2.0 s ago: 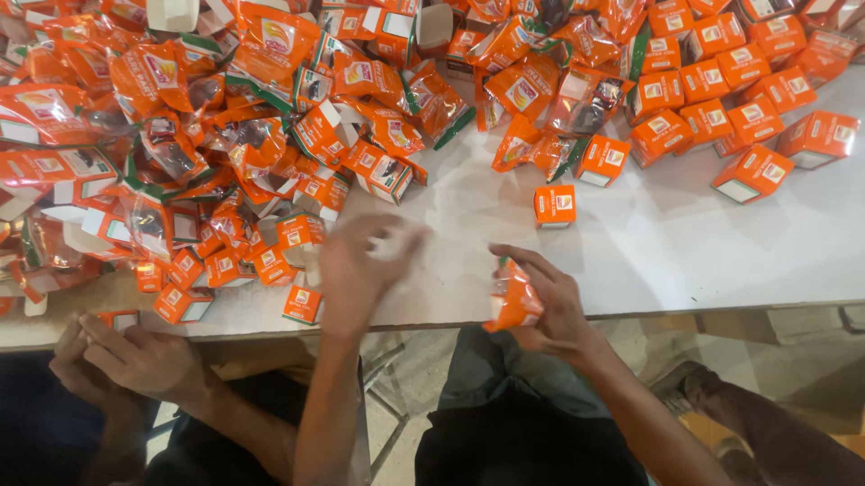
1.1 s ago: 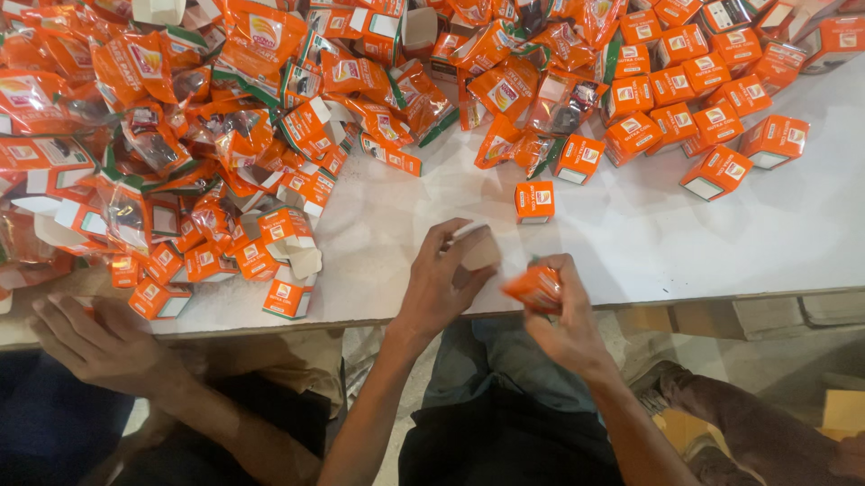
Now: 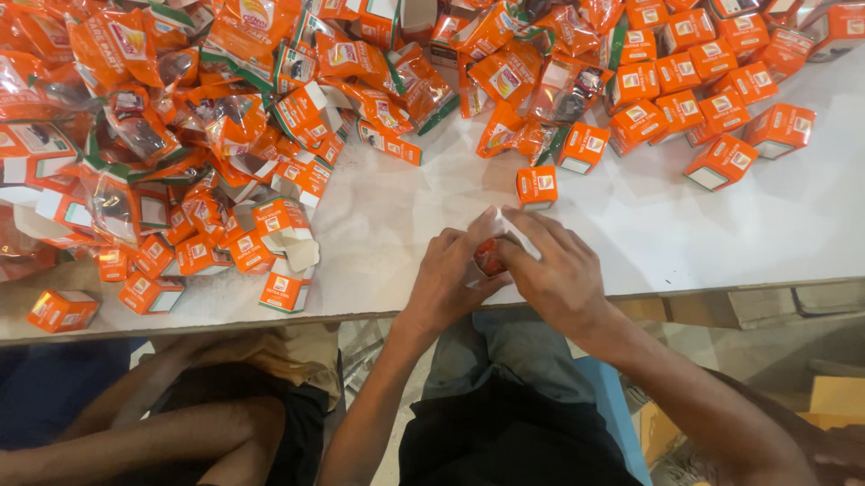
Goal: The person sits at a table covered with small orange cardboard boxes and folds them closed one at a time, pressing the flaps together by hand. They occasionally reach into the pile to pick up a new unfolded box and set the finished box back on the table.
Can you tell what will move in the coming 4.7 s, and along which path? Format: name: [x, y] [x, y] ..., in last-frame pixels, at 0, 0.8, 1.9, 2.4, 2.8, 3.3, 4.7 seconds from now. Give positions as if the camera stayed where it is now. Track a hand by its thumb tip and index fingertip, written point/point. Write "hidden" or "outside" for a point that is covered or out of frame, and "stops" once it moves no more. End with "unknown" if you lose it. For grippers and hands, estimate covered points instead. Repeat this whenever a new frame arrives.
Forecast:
small orange cardboard box: [492, 246] [490, 254] [497, 265] [508, 265] [670, 153] stops
small orange cardboard box: [389, 143] [389, 143] [389, 143] [389, 143] [403, 147] [458, 222] [487, 275]
orange plastic packet: [500, 130] [500, 130] [500, 130] [500, 130] [500, 130] [494, 110] [498, 265]
left hand: [504, 282]/[491, 212] [483, 280]/[486, 255] [493, 283]/[490, 269] [488, 295]/[494, 276] [400, 173]/[412, 152] [461, 244]/[445, 251] [507, 297]/[488, 223]
right hand: [509, 258]/[500, 242] [501, 287]/[502, 253] [509, 279]/[504, 266] [514, 295]/[513, 278] [595, 203]/[616, 165] [507, 120]/[506, 106] [521, 308]/[491, 262]

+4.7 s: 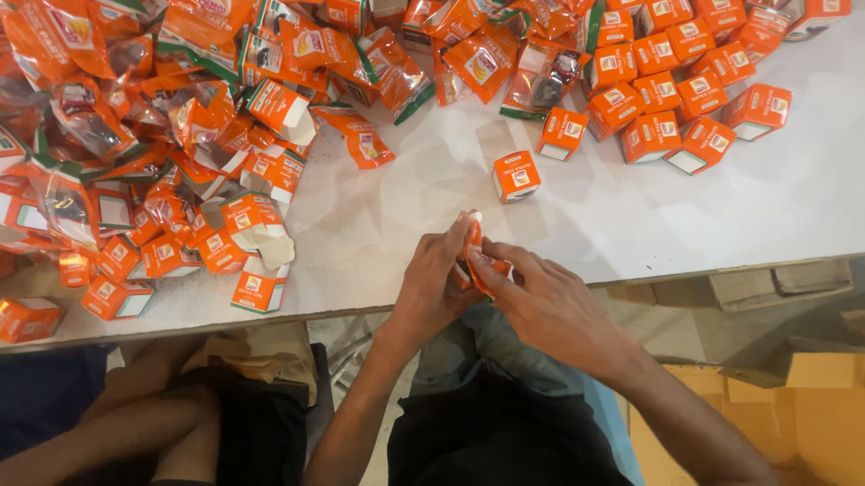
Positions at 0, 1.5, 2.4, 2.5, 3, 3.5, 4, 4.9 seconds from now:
small orange cardboard box: [462, 267] [465, 254] [467, 259] [467, 259] [499, 259] [634, 177] stops
small orange cardboard box: [281, 111] [281, 111] [281, 111] [281, 111] [281, 111] [281, 111] [361, 121] [470, 257]
orange plastic packet: [359, 138] [359, 138] [359, 138] [359, 138] [359, 138] [495, 254] [503, 262] [543, 252]
left hand: [490, 289]/[467, 213] [456, 287]/[458, 251] [468, 282]/[462, 262] [472, 283]/[463, 267] [421, 266]/[445, 235] [447, 266]/[449, 249] [399, 142]/[363, 117] [493, 278]/[474, 218]
right hand: [503, 300]/[472, 254] [477, 297]/[467, 254] [481, 277]/[472, 259] [484, 276]/[473, 261] [506, 279]/[511, 256] [474, 278]/[472, 236] [499, 257]/[499, 256] [527, 269]/[556, 223]

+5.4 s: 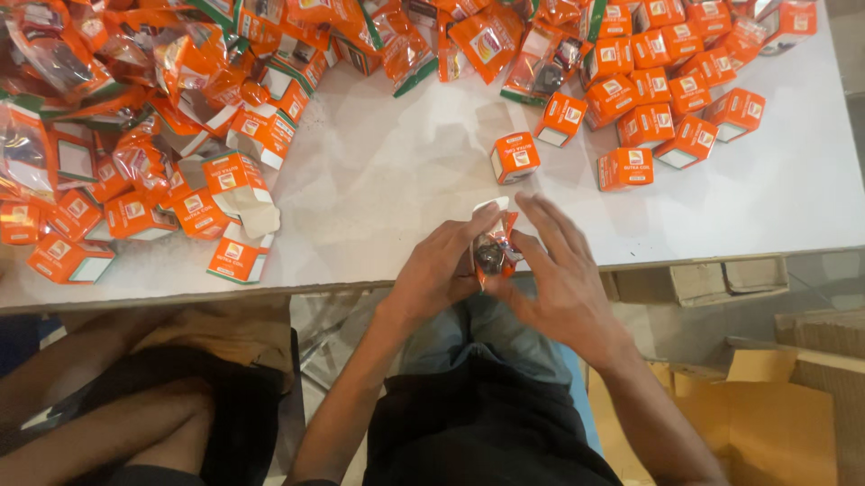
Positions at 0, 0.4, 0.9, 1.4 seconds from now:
orange plastic packet: [495, 251] [493, 253] [488, 242] [480, 240]
left hand: [487, 281]/[493, 208] [495, 281]/[505, 215] [490, 273]/[484, 209] [482, 262]/[462, 222]
right hand: [493, 279]/[512, 233] [503, 269]/[498, 248] [482, 276]/[486, 236] [478, 276]/[500, 216]

